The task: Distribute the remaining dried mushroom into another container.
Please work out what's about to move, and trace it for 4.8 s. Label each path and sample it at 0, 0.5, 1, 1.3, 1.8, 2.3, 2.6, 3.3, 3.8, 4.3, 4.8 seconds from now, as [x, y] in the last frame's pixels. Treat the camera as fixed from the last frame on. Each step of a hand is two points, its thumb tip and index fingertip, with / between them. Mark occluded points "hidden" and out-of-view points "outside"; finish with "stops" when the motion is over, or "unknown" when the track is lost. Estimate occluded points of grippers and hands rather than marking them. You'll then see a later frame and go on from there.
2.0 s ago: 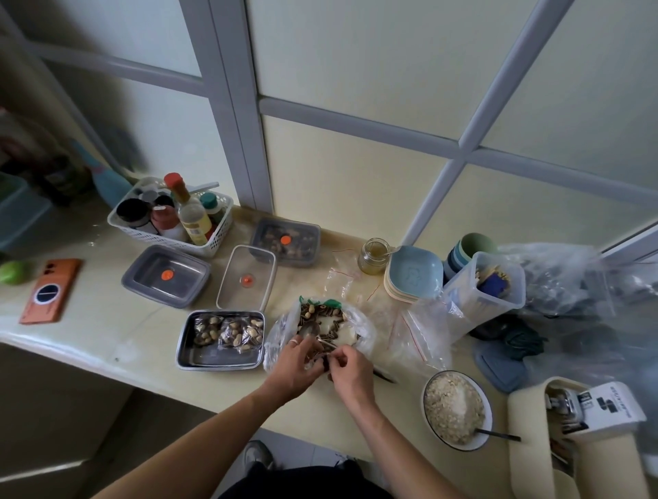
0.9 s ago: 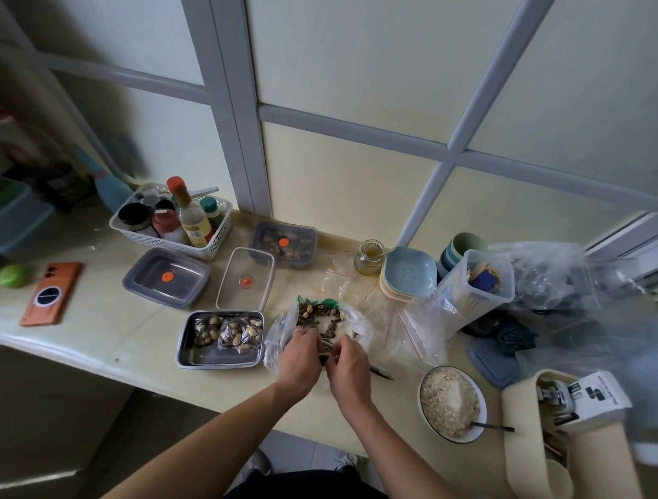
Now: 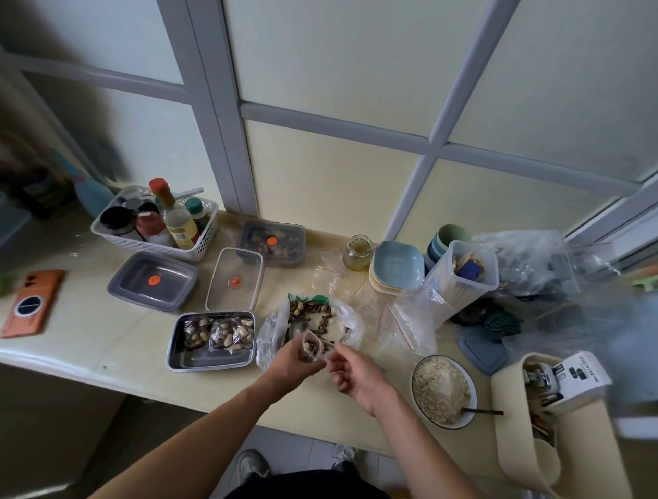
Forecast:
long metal spoon: [335, 347] [336, 346] [340, 335] [338, 311] [336, 311] [343, 324] [347, 330] [329, 318] [315, 309] [312, 318] [342, 302]
small clear zip bag: [313, 348] [300, 352] [297, 354] [305, 371] [313, 366] [314, 379] [303, 366] [301, 363] [294, 373] [294, 367] [299, 333]
white plastic bag of dried mushrooms: [309, 325] [309, 325] [309, 325] [306, 328] [307, 325] [307, 329] [308, 327] [301, 324] [293, 323] [289, 327] [296, 322]
left hand: [327, 364]/[320, 355] [317, 363]/[308, 358] [311, 362]/[305, 360] [307, 379]/[312, 377] [307, 364]/[302, 366] [305, 383]/[306, 379] [305, 375]/[305, 380] [298, 372]/[298, 372] [295, 378]/[295, 372] [299, 376]/[297, 375] [310, 340]/[306, 335]
right hand: [335, 346]/[329, 360] [373, 369]/[368, 372] [367, 342]/[360, 352] [354, 311]/[343, 316] [340, 311]/[339, 316] [366, 306]/[354, 318] [380, 320]/[363, 330] [308, 321]/[307, 318] [295, 326]/[292, 320] [340, 322]/[327, 321] [382, 294]/[361, 304]

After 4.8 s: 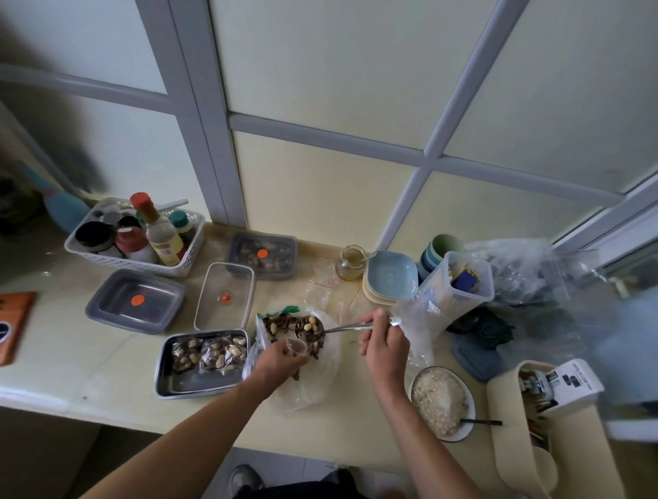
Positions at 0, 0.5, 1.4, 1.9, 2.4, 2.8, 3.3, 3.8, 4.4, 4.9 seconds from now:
long metal spoon: [347, 327] [351, 319] [341, 313] [360, 333] [335, 358] [326, 356] [363, 376] stops
small clear zip bag: [296, 351] [306, 341] [297, 337] [292, 340] [292, 353] [291, 351] [302, 365] [304, 366] [315, 363] [316, 359]
left hand: [308, 358]/[303, 353] [320, 346]/[309, 347] [312, 342]/[306, 335] [303, 342]/[299, 340] [303, 356]/[295, 364] [306, 355]/[303, 342] [313, 383]/[308, 358] [304, 372]/[300, 367] [299, 361]/[301, 367] [324, 366]/[318, 355]
right hand: [383, 311]/[362, 322] [356, 319]/[345, 324] [344, 334]/[334, 330] [391, 329]/[371, 334] [338, 365]/[328, 373] [328, 364]/[322, 374] [316, 370]/[316, 369] [318, 368]/[319, 371] [330, 362]/[330, 367] [332, 348]/[333, 356]

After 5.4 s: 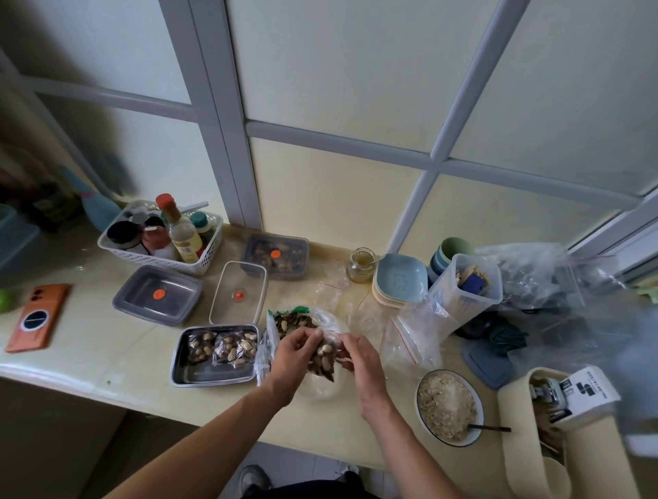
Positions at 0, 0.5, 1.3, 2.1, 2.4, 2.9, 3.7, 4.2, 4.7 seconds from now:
small clear zip bag: [325, 356] [325, 356] [323, 357] [314, 370] [315, 375] [317, 375] [313, 371] [316, 362] [315, 365]
left hand: [321, 334]/[324, 344] [338, 353]/[333, 350] [332, 359]/[329, 361] [328, 371]/[323, 371] [328, 380]/[323, 375] [335, 385]/[327, 370] [326, 371]/[323, 367] [325, 354]/[325, 359] [325, 352]/[327, 365]
right hand: [344, 335]/[337, 343] [340, 343]/[341, 353] [354, 340]/[351, 348] [329, 374]/[331, 374] [329, 383]/[332, 378] [329, 373]/[332, 374] [334, 365]/[338, 369] [331, 352]/[335, 355] [334, 354]/[334, 362]

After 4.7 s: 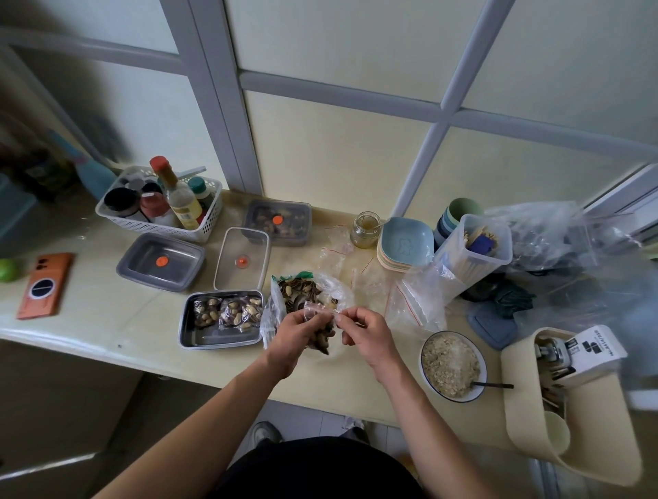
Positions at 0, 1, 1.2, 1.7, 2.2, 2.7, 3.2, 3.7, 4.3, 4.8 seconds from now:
small clear zip bag: [320, 327] [326, 330] [325, 330] [325, 331] [327, 334] [331, 335] [329, 335] [328, 333] [328, 337] [305, 328]
left hand: [330, 314]/[332, 327] [336, 317]/[334, 329] [335, 318]/[335, 327] [330, 316]/[329, 324] [331, 315]/[330, 324] [333, 317]/[332, 328] [331, 316]/[331, 326] [327, 314]/[329, 323] [327, 314]/[331, 325] [307, 316]/[307, 318]
right hand: [338, 316]/[338, 324] [343, 318]/[343, 327] [342, 318]/[342, 327] [344, 317]/[346, 328] [338, 316]/[341, 329] [338, 316]/[341, 328] [335, 318]/[336, 324] [335, 318]/[337, 326] [334, 317]/[337, 324] [313, 308]/[316, 319]

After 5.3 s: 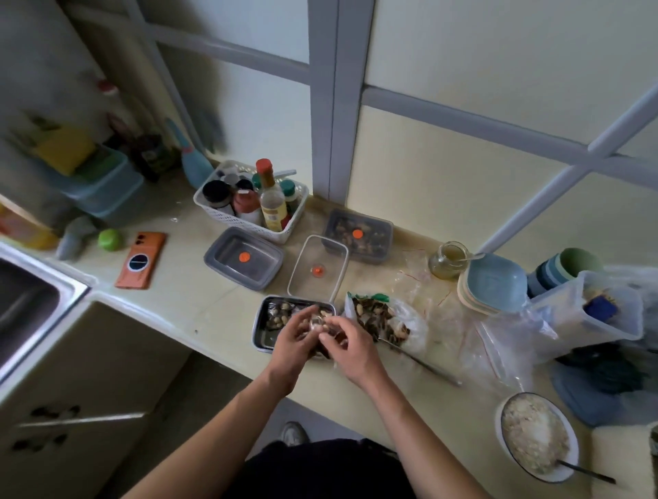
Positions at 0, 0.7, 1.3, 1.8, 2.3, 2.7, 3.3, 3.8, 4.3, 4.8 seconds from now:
small clear zip bag: [321, 330] [281, 336] [273, 334] [269, 320] [272, 337] stops
small clear zip bag: [407, 287] [407, 287] [407, 287] [407, 287] [407, 287] [407, 287] [439, 299] [403, 341] [396, 355] [395, 356]
left hand: [323, 327]/[322, 311] [254, 339]/[265, 331] [251, 340]/[258, 331] [286, 339]/[283, 327] [370, 360]/[380, 359] [350, 347]/[352, 336] [360, 346]/[363, 336] [397, 342]/[396, 341] [386, 348]/[389, 341] [409, 385]/[388, 340]
right hand: [322, 334]/[324, 323] [290, 338]/[274, 321] [285, 332]/[283, 325] [358, 329]/[356, 332] [450, 335]/[440, 321] [424, 316]/[398, 294] [442, 300]/[434, 307] [418, 344]/[418, 347] [398, 353]/[400, 356] [395, 349]/[406, 348]

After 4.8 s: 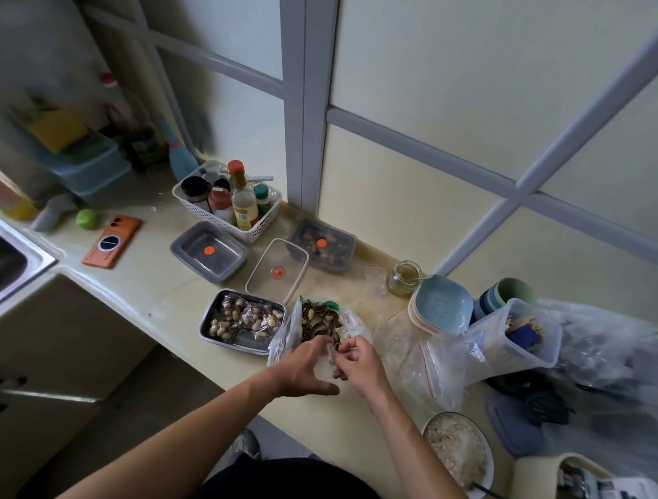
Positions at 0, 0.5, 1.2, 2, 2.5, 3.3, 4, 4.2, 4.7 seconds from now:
long metal spoon: hidden hidden hidden hidden hidden hidden [349, 363] [350, 364] [352, 328]
small clear zip bag: [331, 360] [333, 363] [332, 363] [332, 365] [325, 357] [324, 362] [297, 348] [294, 354] [299, 345]
white plastic bag of dried mushrooms: [320, 329] [320, 329] [320, 329] [320, 329] [320, 329] [320, 329] [320, 329] [320, 329] [329, 345]
left hand: [336, 388]/[329, 344] [330, 374]/[323, 357] [319, 370]/[322, 356] [312, 365]/[321, 353] [315, 364]/[317, 355] [337, 381]/[326, 361] [306, 357]/[300, 337] [303, 356]/[296, 340] [304, 348]/[298, 367]
right hand: [330, 352]/[341, 353] [327, 355]/[339, 352] [334, 360]/[339, 361] [340, 354]/[346, 360] [326, 359]/[330, 361] [331, 351]/[321, 351] [381, 396]/[382, 388] [381, 399]/[380, 395] [372, 331]/[374, 326]

